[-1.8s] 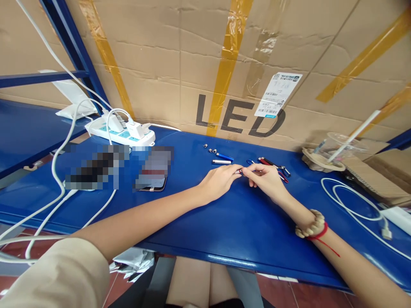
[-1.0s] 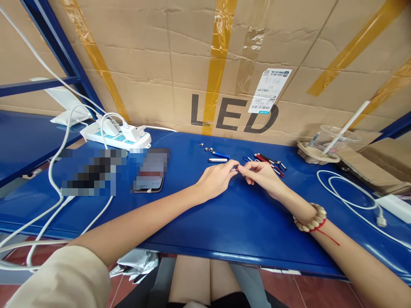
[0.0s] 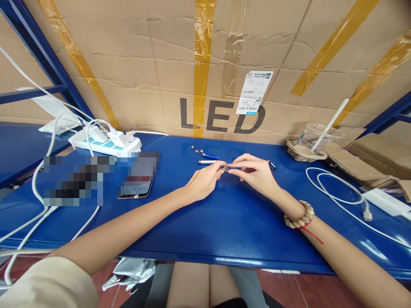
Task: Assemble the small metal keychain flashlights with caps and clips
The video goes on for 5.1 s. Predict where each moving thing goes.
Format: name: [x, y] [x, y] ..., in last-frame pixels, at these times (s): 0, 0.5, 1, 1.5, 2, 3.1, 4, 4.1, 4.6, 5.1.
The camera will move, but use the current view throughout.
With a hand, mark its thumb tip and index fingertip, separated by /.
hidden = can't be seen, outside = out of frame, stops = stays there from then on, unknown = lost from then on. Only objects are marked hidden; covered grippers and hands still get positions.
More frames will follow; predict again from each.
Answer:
red metal flashlight body: [222, 168] [223, 175] [223, 179] [223, 177] [223, 175] [224, 167] [227, 171] [227, 172] [225, 176] [225, 176]
small silver end cap: [226, 169] [228, 175] [227, 180] [228, 176] [227, 176] [228, 167] [231, 170] [231, 171] [229, 176] [228, 175]
left hand: [222, 170]/[227, 170] [226, 176]/[229, 172] [226, 181]/[233, 171] [226, 179]/[231, 175] [226, 176]/[227, 177] [224, 169]/[229, 170] [227, 172]/[232, 172] [227, 173]/[232, 173] [225, 178]/[230, 180] [226, 178]/[228, 177]
right hand: [229, 171]/[227, 167] [231, 177]/[230, 178] [225, 185]/[232, 184] [224, 181]/[231, 183] [224, 178]/[231, 181] [229, 171]/[231, 163] [232, 173]/[232, 172] [232, 174]/[233, 174] [230, 177]/[232, 181] [224, 178]/[236, 182]

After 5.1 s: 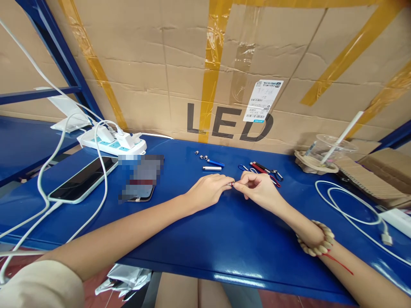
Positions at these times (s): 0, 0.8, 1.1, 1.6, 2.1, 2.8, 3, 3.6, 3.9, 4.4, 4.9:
red metal flashlight body: [229, 184] [230, 181] [231, 177] [224, 171] [232, 183] [228, 177] stops
small silver end cap: [233, 184] [234, 181] [240, 175] [242, 168] [237, 183] [264, 154] [261, 155] [256, 159] [267, 154] [239, 174] [236, 179]
left hand: [230, 186]/[233, 185] [232, 184]/[238, 178] [230, 180]/[236, 178] [226, 173]/[230, 172] [233, 183]/[238, 186] [231, 179]/[235, 180] [231, 178]/[234, 179] [231, 177]/[234, 180] [231, 178]/[232, 181] [231, 180]/[235, 181] [232, 182]/[235, 182]
right hand: [229, 187]/[242, 191] [233, 180]/[237, 186] [237, 173]/[240, 180] [242, 173]/[241, 169] [239, 184]/[235, 182] [260, 159]/[260, 155] [260, 159]/[259, 155] [257, 161]/[256, 158] [265, 155]/[265, 152] [241, 177]/[237, 174] [236, 181]/[236, 179]

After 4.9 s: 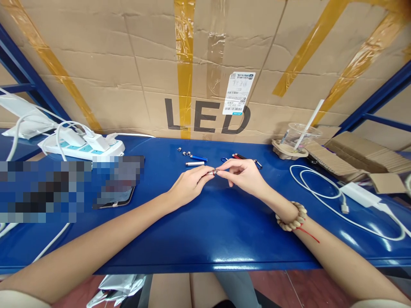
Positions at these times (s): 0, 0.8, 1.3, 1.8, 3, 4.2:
red metal flashlight body: [210, 173] [208, 172] [208, 178] [209, 179] [208, 179] [215, 186]
left hand: [212, 175]/[216, 175] [210, 171]/[213, 172] [211, 179]/[209, 183] [210, 178]/[211, 183] [212, 181]/[208, 183] [221, 189]/[220, 186]
right hand: [215, 174]/[216, 172] [213, 177]/[215, 176] [213, 182]/[217, 183] [210, 182]/[217, 185] [215, 181]/[217, 181] [212, 166]/[215, 168]

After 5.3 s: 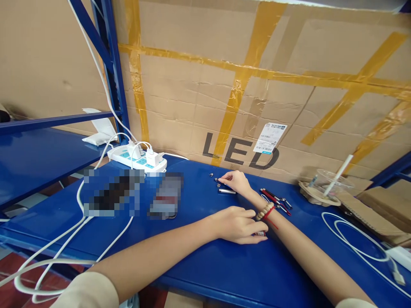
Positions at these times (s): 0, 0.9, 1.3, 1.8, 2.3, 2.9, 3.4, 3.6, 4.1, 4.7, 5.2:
red metal flashlight body: [259, 233] [251, 213] [248, 208] [246, 199] [245, 199] [249, 205] [246, 201] [247, 202] [245, 206] [244, 200] [243, 204]
small silver end cap: [220, 180] hidden hidden [250, 198] [249, 199] [252, 206] [249, 202] [250, 203] [250, 206] [248, 200] [251, 203]
left hand: [268, 241]/[259, 230] [256, 216]/[253, 209] [253, 210]/[247, 204] [249, 201]/[248, 204] [248, 200]/[248, 204] [250, 207]/[253, 206] [246, 200]/[249, 204] [247, 202]/[250, 205] [251, 208]/[247, 210] [247, 202]/[249, 200] [250, 205]/[251, 205]
right hand: [219, 179]/[221, 182] [245, 207]/[245, 203] [246, 207]/[244, 200] [251, 200]/[247, 193] [253, 200]/[248, 196] [253, 206]/[249, 200] [252, 205]/[249, 203] [252, 205]/[252, 206] [250, 208]/[250, 210] [251, 203]/[251, 200] [257, 207]/[255, 208]

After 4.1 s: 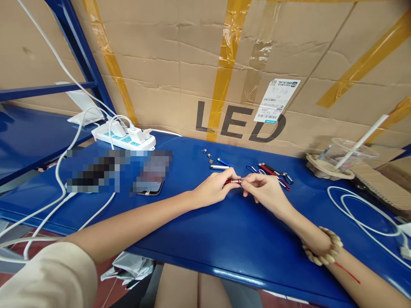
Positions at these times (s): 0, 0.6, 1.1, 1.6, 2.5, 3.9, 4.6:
left hand: [240, 183]/[236, 185] [237, 177]/[240, 175] [239, 180]/[241, 180] [240, 186]/[234, 187] [238, 181]/[240, 185] stops
right hand: [237, 183]/[240, 185] [239, 178]/[242, 175] [245, 182]/[245, 183] [240, 188]/[247, 192] [237, 182]/[242, 180] [244, 187]/[247, 187] [245, 187]/[248, 186]

